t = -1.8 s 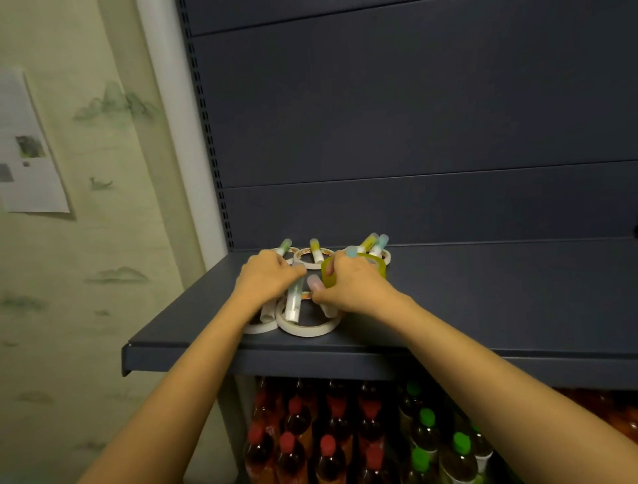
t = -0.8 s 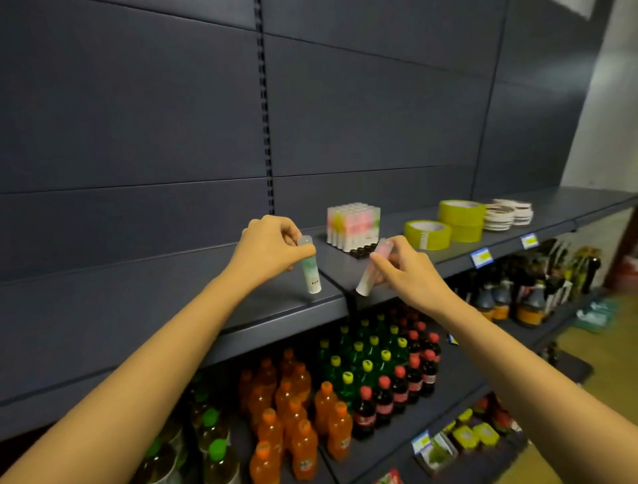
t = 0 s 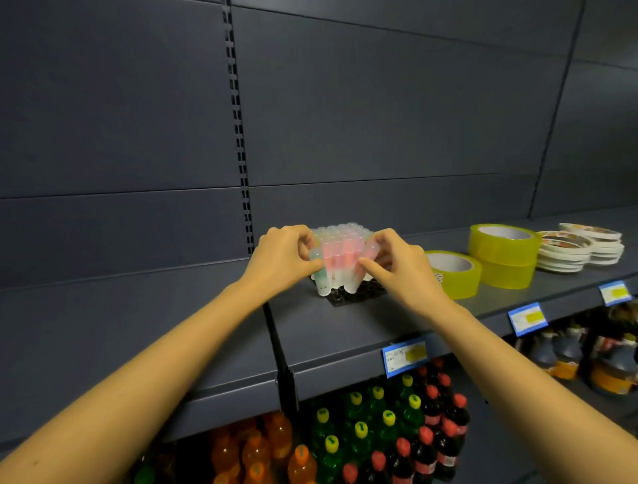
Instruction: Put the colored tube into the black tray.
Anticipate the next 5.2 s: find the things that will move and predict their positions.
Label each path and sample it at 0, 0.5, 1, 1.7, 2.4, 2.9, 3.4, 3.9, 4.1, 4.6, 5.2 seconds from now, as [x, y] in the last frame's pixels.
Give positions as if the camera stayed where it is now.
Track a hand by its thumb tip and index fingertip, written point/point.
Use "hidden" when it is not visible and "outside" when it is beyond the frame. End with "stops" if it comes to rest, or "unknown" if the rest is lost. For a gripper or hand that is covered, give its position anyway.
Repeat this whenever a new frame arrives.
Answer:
teal and white tube: [320, 272] [335, 273] [337, 263] hidden hidden hidden hidden hidden hidden hidden hidden
lilac-pink and white tube: outside outside outside outside outside outside outside outside outside outside [230, 328]
teal and white tube: outside outside outside outside outside outside outside outside outside outside [345, 343]
left hand: [317, 259]/[313, 251] [341, 248]/[334, 242] [316, 250]/[315, 219] outside unknown
right hand: [358, 257]/[367, 244] [339, 254]/[348, 239] [340, 230]/[330, 223] outside outside outside outside outside outside outside [346, 317]/[359, 315]

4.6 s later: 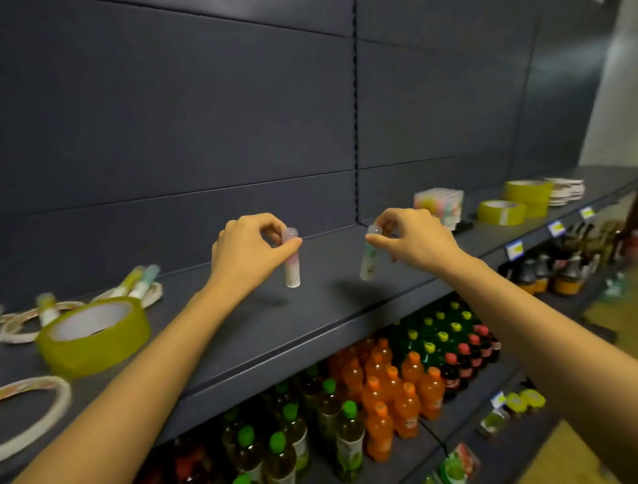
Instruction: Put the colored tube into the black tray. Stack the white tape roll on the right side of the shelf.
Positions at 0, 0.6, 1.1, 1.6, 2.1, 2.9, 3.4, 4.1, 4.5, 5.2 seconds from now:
lilac-pink and white tube: [291, 258] [478, 225] [483, 202] [472, 207] [468, 207] hidden hidden hidden hidden hidden
teal and white tube: [370, 254] [526, 226] [515, 211] [480, 203] [469, 207] hidden hidden hidden hidden hidden
left hand: [298, 234]/[288, 238] [477, 215]/[473, 212] [485, 198]/[480, 193] [474, 197]/[467, 194] [469, 194]/[455, 192] [445, 257]/[421, 257] [350, 348]/[318, 357] outside outside outside
right hand: [363, 231]/[373, 230] [529, 212]/[532, 212] [516, 200]/[517, 197] [481, 195]/[479, 191] [466, 194]/[461, 188] [446, 234]/[422, 223] [349, 287]/[320, 277] [57, 361]/[43, 360] outside outside

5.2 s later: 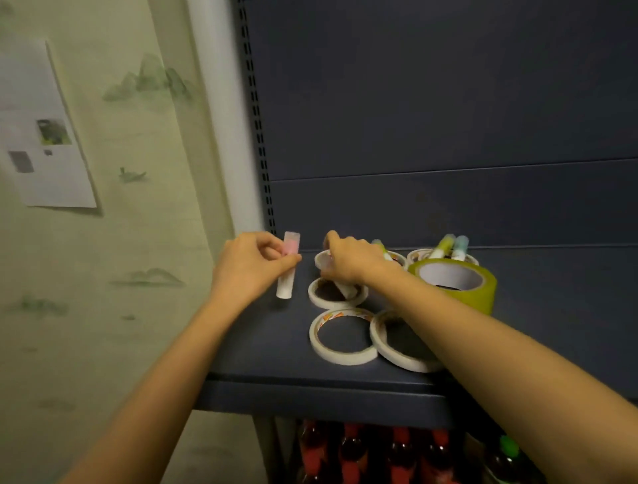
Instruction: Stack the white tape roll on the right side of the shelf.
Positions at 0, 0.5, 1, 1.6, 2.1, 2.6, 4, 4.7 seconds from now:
pink and white tube: [288, 265] [503, 237] outside outside outside outside hidden hidden
pink and white tube: [339, 279] [576, 245] outside outside outside outside hidden hidden
left hand: [299, 255]/[288, 256] [516, 231]/[504, 220] outside outside outside outside outside outside
right hand: [319, 260]/[327, 242] [560, 226]/[576, 203] outside unknown

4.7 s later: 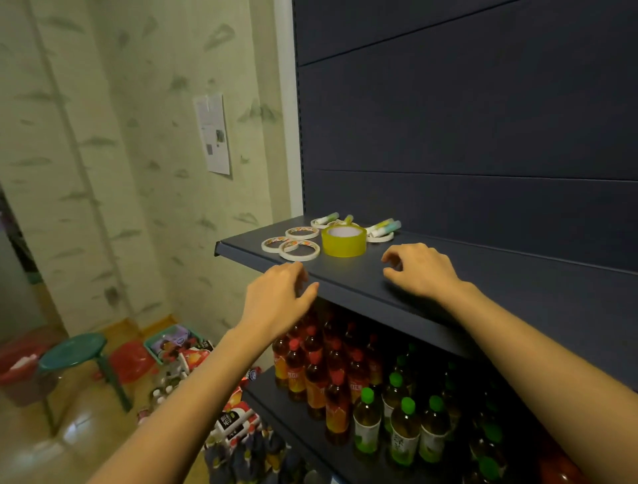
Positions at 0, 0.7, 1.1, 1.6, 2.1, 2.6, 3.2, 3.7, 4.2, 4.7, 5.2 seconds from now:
teal and white tube: [386, 229] [386, 229] [383, 227] [393, 216] [445, 232] outside hidden hidden outside outside outside
yellow and white tube: [379, 227] [379, 227] [379, 227] [384, 224] [413, 214] [580, 275] outside outside outside outside outside
left hand: [318, 276]/[305, 277] [327, 202]/[324, 205] [350, 199]/[348, 201] [388, 221]/[374, 226] [416, 213]/[412, 213] [591, 276]/[587, 260] outside outside outside outside outside
right hand: [383, 264]/[380, 255] [387, 214]/[404, 227] [388, 215]/[392, 218] [402, 201]/[408, 201] [459, 212]/[469, 213] outside unknown

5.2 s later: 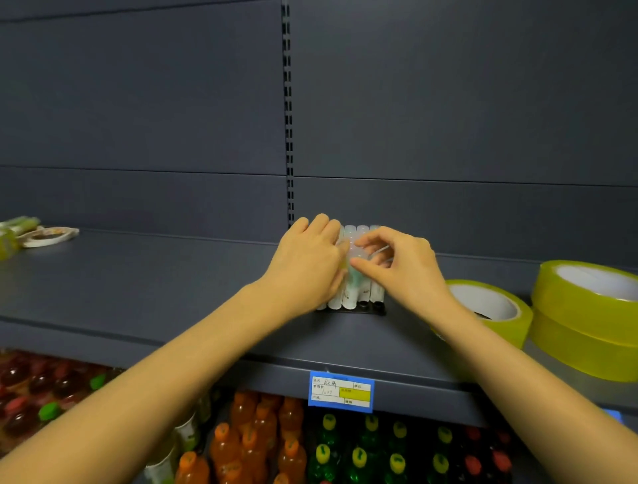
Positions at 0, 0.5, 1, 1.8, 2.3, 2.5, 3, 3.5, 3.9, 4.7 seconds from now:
thin white tape roll: [43, 236] [43, 236] [43, 236] [43, 236] [43, 236] [43, 236] [48, 236] [65, 218] [71, 226] [122, 278]
thin white tape roll: [25, 232] [25, 232] [25, 232] [25, 232] [25, 232] [25, 232] [25, 232] [62, 237] [69, 234] [117, 261]
left hand: [352, 258]/[344, 242] [343, 256]/[350, 230] [317, 241]/[317, 214] outside outside outside outside [40, 219]/[44, 222] [53, 220]/[55, 219] [120, 243]/[122, 242]
right hand: [351, 258]/[353, 247] [352, 242]/[359, 247] [335, 235]/[338, 232] outside outside/[9, 238] [24, 223]/[51, 227] [55, 226]/[82, 232] [77, 210]/[93, 226] [83, 217]/[98, 234] [142, 272]/[148, 311]

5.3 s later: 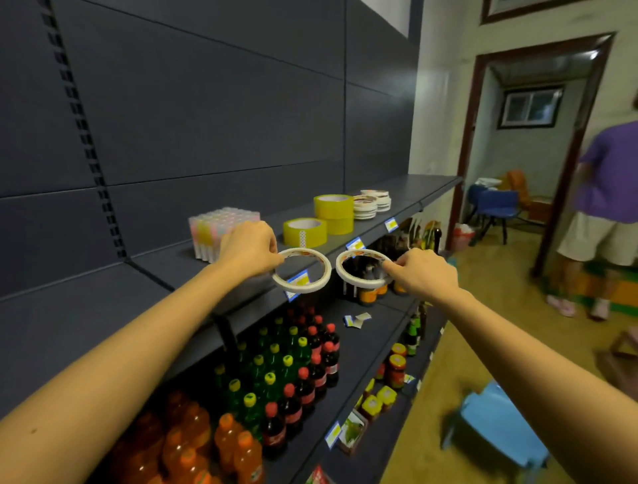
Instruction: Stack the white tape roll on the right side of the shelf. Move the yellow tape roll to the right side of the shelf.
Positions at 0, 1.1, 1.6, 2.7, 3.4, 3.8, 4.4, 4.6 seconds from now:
thin white tape roll: [364, 268] [408, 194] [384, 184] [376, 192] hidden hidden hidden hidden
thin white tape roll: [301, 270] [374, 191] [361, 198] [359, 200] hidden hidden hidden hidden
left hand: [280, 255]/[273, 261] [361, 188]/[361, 190] [351, 198]/[348, 198] [351, 185]/[343, 188] [374, 261]/[363, 273] [364, 415]/[317, 480] unknown
right hand: [382, 258]/[398, 283] [414, 186]/[420, 199] [388, 178]/[395, 188] [369, 172]/[367, 175] [358, 226]/[342, 225] [297, 320]/[261, 321] outside unknown

